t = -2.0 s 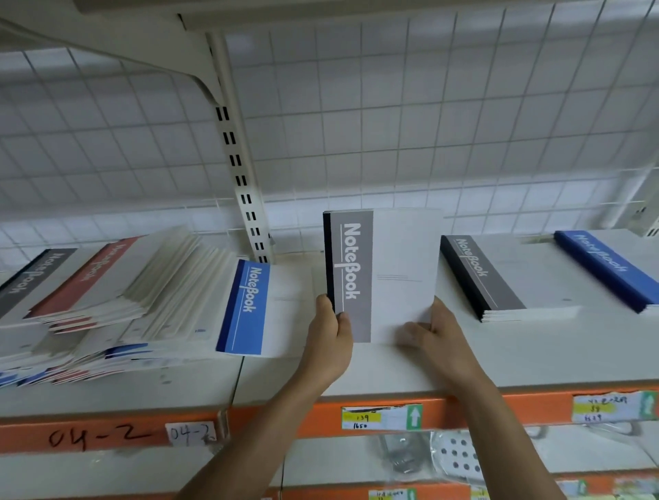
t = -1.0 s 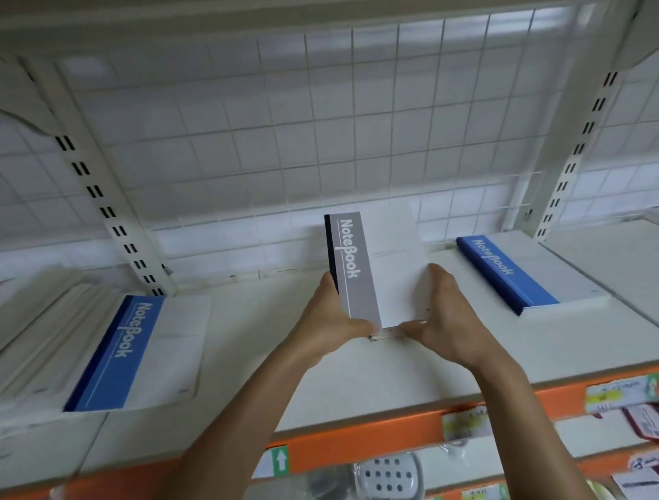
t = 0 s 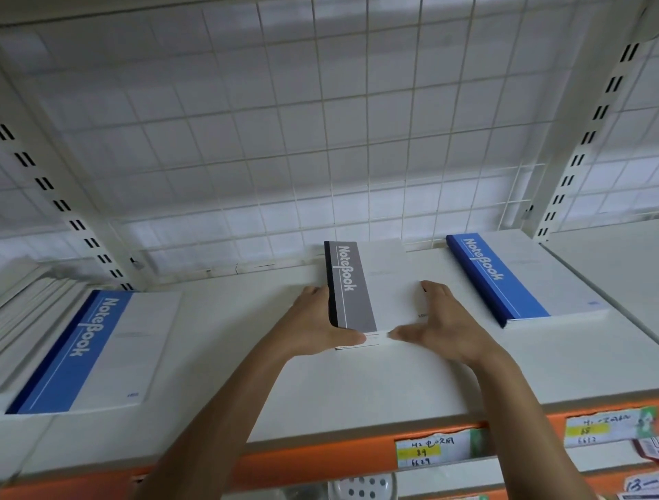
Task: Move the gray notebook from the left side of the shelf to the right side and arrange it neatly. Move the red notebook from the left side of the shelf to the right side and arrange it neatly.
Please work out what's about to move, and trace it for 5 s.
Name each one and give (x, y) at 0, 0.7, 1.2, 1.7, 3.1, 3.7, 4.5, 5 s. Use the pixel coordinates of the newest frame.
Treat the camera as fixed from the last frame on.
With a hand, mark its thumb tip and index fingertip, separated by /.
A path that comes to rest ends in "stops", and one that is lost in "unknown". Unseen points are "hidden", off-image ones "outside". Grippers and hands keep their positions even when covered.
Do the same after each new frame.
red-striped notebook bunch: outside outside outside outside (18, 309) (91, 330) (73, 350) (60, 352)
left hand: (364, 337)/(353, 290) (362, 346)/(348, 292) (305, 299)/(285, 268) (165, 328)/(158, 293) outside outside outside outside
right hand: (388, 327)/(412, 282) (386, 340)/(415, 290) (330, 303)/(334, 267) (176, 344)/(178, 303) outside (45, 362)/(39, 339) (49, 381)/(18, 369) (43, 364)/(10, 366)

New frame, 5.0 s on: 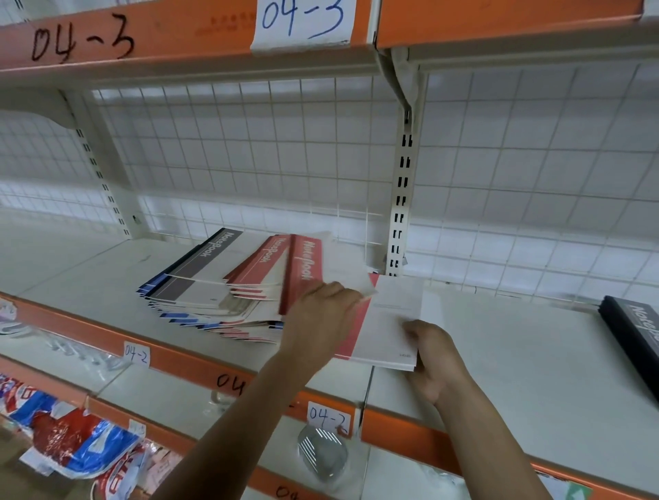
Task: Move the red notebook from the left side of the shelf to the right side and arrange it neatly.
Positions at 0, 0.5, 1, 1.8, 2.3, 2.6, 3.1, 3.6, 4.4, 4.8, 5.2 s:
red-striped notebook bunch: (373, 314) (457, 302) (579, 317) (534, 334) (524, 338) stops
red-striped notebook bunch: hidden (283, 260) (283, 260) (283, 260) (283, 260) (283, 260) (283, 260) (283, 260) (283, 260) (334, 273) (369, 296)
left hand: (356, 307)/(358, 303) (412, 297)/(408, 280) (511, 322)/(519, 311) (495, 339)/(489, 323) (486, 343)/(485, 349) (481, 337)/(479, 339) (480, 328)/(471, 331) (475, 310)/(467, 285) (318, 289)/(294, 271) (358, 292)/(351, 297) (305, 281)/(291, 265)
right hand: (399, 322)/(385, 315) (475, 331)/(465, 303) (597, 356)/(591, 334) (573, 363)/(559, 351) (565, 361)/(562, 360) (559, 360)/(565, 362) (566, 364)/(578, 361) (509, 328)/(501, 312) (344, 300)/(347, 273) (366, 266)/(346, 296) (381, 300)/(378, 291)

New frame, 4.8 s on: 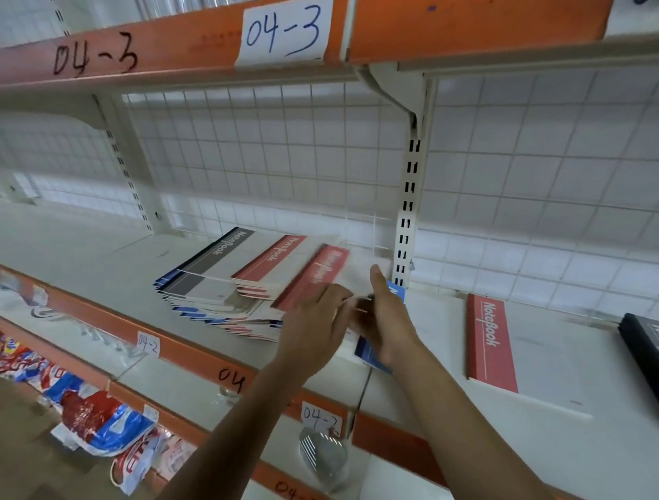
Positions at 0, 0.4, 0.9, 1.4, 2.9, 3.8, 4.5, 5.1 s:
red-striped notebook bunch: (335, 276) (370, 301) (367, 301) (368, 307) (561, 356) (545, 320) (534, 339) (532, 346)
left hand: (354, 297)/(349, 301) (307, 283)/(295, 266) (341, 281)/(335, 282) (313, 285)/(299, 265) (493, 347)/(503, 339) (492, 326)/(485, 311) (521, 391)/(500, 338) (509, 393)/(493, 342)
right hand: (365, 272)/(345, 300) (379, 306)/(377, 297) (385, 290)/(373, 298) (382, 317)/(372, 305) (576, 406)/(562, 377) (545, 385)/(577, 335) (542, 383)/(560, 349) (540, 391)/(557, 370)

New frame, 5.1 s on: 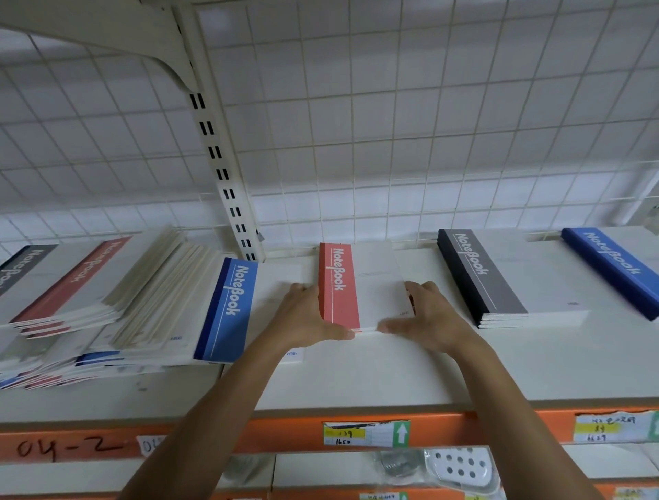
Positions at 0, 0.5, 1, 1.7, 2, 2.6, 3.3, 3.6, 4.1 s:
red-striped notebook bunch: (95, 276) (95, 276) (95, 276) (95, 276) (95, 276) (207, 291) (211, 287) (224, 304) (216, 311)
left hand: (355, 334)/(340, 291) (360, 346)/(339, 301) (354, 340)/(321, 285) (190, 289)/(168, 253) (126, 305)/(103, 296) (118, 287)/(125, 277) (186, 298)/(185, 316) (154, 289)/(147, 272) (150, 292)/(157, 304)
right hand: (377, 323)/(390, 299) (378, 332)/(400, 289) (372, 329)/(396, 285) (205, 319)/(212, 274) (142, 327)/(153, 309) (214, 306)/(194, 293) (222, 278)/(205, 288) (239, 312)/(221, 301) (234, 305)/(215, 308)

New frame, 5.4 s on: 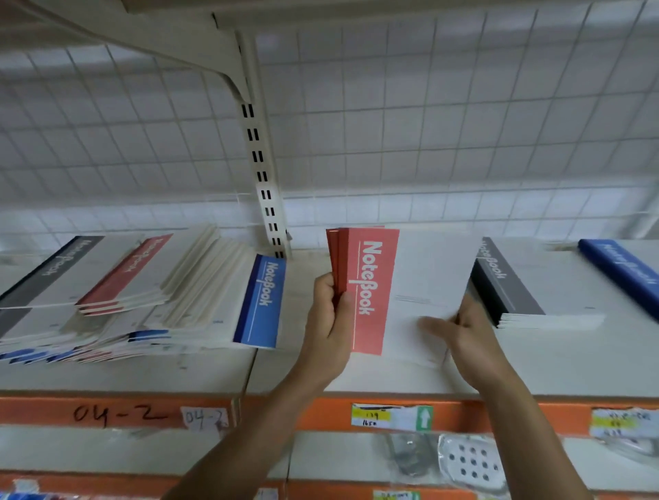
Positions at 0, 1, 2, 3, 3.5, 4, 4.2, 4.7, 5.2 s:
red-striped notebook bunch: (404, 294) (402, 282) (387, 273) (388, 284) stops
red-striped notebook bunch: (146, 267) (146, 267) (146, 267) (146, 267) (146, 267) (146, 267) (146, 267) (200, 275) (262, 311)
left hand: (351, 292)/(356, 281) (358, 316)/(357, 307) (383, 321)/(362, 276) (377, 334)/(356, 291) (381, 331)/(349, 273) (257, 275)/(237, 238) (203, 283)/(157, 258) (216, 285)/(219, 294) (184, 288)/(158, 280)
right hand: (420, 322)/(412, 293) (431, 332)/(429, 296) (396, 312)/(413, 279) (399, 326)/(422, 301) (388, 311)/(414, 273) (278, 308)/(279, 276) (237, 320)/(242, 290) (255, 270)/(236, 298) (282, 314)/(269, 304)

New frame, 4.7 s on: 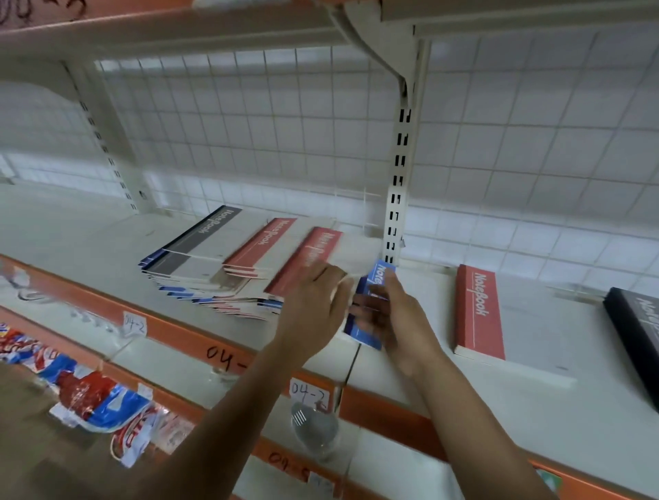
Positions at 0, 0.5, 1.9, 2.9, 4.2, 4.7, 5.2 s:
red-striped notebook bunch: (329, 263) (376, 311) (374, 297) (538, 328) (529, 286) (519, 305) (511, 314)
left hand: (346, 275)/(343, 284) (306, 270)/(285, 258) (380, 302)/(368, 306) (479, 310)/(479, 298) (493, 304)/(488, 283) (489, 352)/(477, 294) (486, 356)/(477, 311)
right hand: (382, 270)/(358, 293) (397, 320)/(387, 307) (404, 309)/(389, 308) (557, 371)/(551, 325) (540, 351)/(570, 311) (526, 353)/(564, 336) (522, 358)/(553, 342)

